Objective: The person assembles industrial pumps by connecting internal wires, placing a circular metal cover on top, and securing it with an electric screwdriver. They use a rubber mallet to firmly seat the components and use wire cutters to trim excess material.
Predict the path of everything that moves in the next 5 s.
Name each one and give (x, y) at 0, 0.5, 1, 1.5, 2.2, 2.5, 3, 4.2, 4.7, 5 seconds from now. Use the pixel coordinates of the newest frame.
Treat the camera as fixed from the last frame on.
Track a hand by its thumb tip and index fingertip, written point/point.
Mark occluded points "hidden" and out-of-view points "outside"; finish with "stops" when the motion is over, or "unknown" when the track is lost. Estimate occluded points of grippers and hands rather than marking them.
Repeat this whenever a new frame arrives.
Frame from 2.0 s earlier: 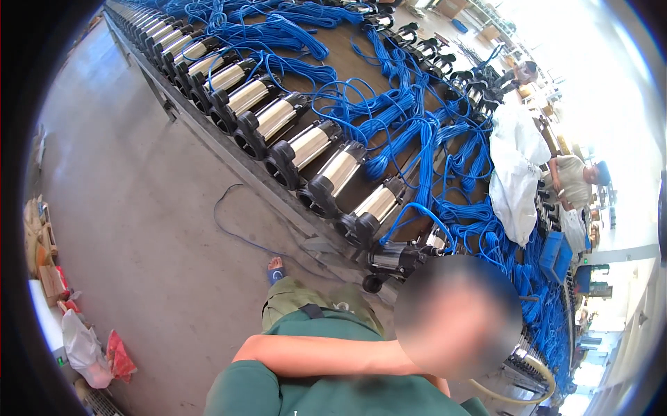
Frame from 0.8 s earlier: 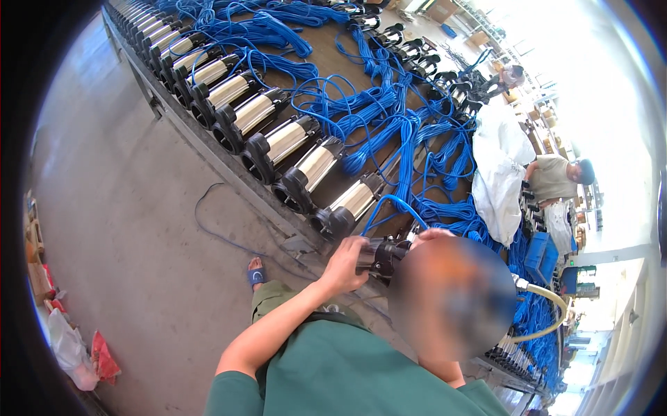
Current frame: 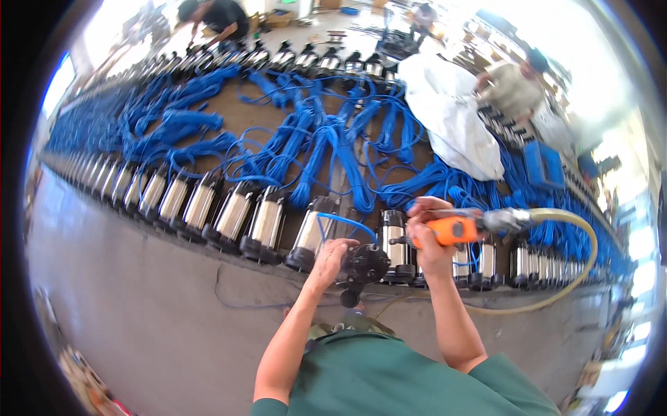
steel pump with black ends and blue cable: (363, 265) (354, 269) (350, 272) (358, 270) stops
orange pneumatic screwdriver with hose: (453, 230) (386, 223) (410, 265) (486, 254) (519, 264) (490, 267) (508, 266) stops
bunch of long steel bolts: hidden hidden hidden hidden hidden hidden hidden (364, 277) (364, 295) (357, 295)
left hand: (341, 249)/(351, 244) (356, 237)/(360, 242) (356, 235)/(361, 239) (316, 273)/(319, 268) (350, 279)/(355, 280) (343, 274)/(344, 274) (315, 279)/(314, 271) (351, 273)/(342, 266) (340, 290)/(337, 283) (339, 294)/(334, 287)
right hand: (409, 225)/(412, 202) (378, 230)/(378, 218) (386, 265)/(387, 248) (495, 259)/(485, 228) (530, 268)/(527, 260) (501, 270)/(500, 263) (518, 265)/(516, 261) (378, 285)/(384, 277) (375, 290)/(377, 282) (377, 285)/(384, 279)

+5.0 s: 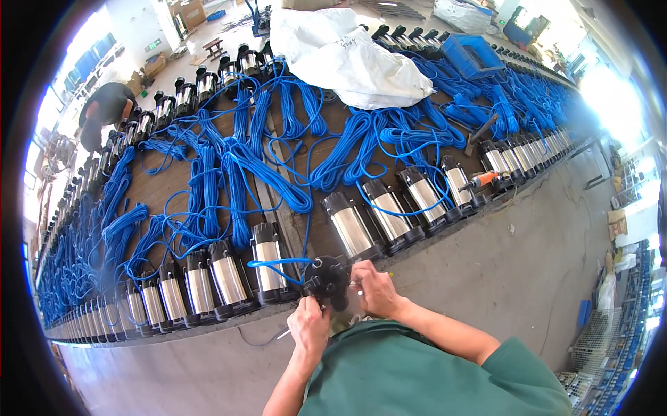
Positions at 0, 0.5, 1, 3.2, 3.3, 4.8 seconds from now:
bunch of long steel bolts: (339, 304) (360, 296) (447, 207) (362, 123) stops
metal hammer with dark handle: (479, 133) (479, 133) (479, 133) (488, 114) (488, 109) (348, 142)
left hand: (327, 306)/(317, 303) (330, 292)/(337, 291) (410, 191)/(423, 191) (475, 330)/(440, 338) (435, 322)/(395, 333) (315, 253)/(313, 246)
right hand: (353, 283)/(356, 276) (357, 287)/(358, 273) (433, 197)/(436, 186) (492, 120)/(496, 118) (491, 119)/(495, 115) (363, 308)/(354, 317)

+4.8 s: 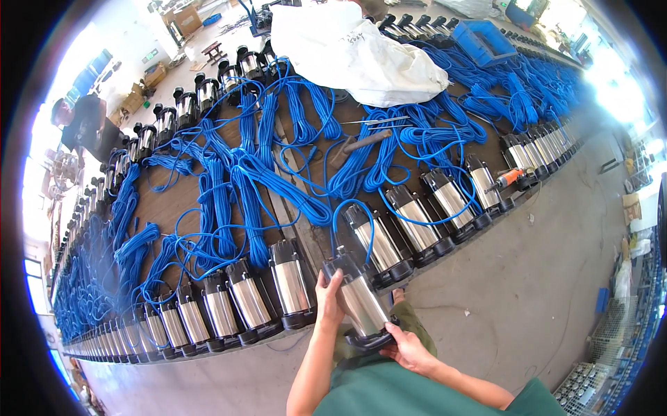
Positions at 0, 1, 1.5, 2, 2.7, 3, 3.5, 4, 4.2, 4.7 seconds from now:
steel pump with black ends and blue cable: (357, 300) (350, 289) (351, 286) (353, 288) (354, 289) (356, 288) stops
metal hammer with dark handle: (364, 141) (364, 141) (373, 133) (396, 293) (385, 281) (388, 301) (388, 302) (397, 310) (385, 285) (395, 314)
left hand: (338, 272)/(335, 263) (358, 273)/(314, 271) (365, 272)/(316, 261) (366, 274)/(319, 257) (368, 274)/(322, 258) (368, 272)/(323, 258) stops
right hand: (390, 323)/(381, 332) (378, 205)/(375, 191) (388, 155)/(399, 143) (403, 310)/(418, 301) (395, 303)/(408, 290) (397, 314)/(408, 302) (394, 315)/(406, 305) (404, 317)/(413, 305) (397, 310)/(405, 297) (406, 323)/(414, 311)

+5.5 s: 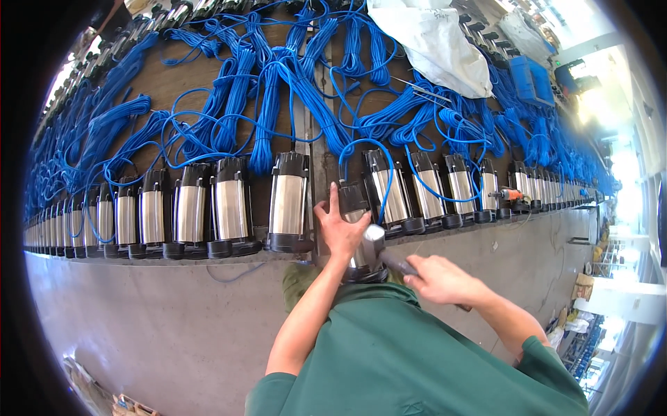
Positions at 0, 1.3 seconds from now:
metal hammer with dark handle: (399, 265) (425, 120)
right hand: (408, 276)/(415, 269) (431, 139)/(435, 132)

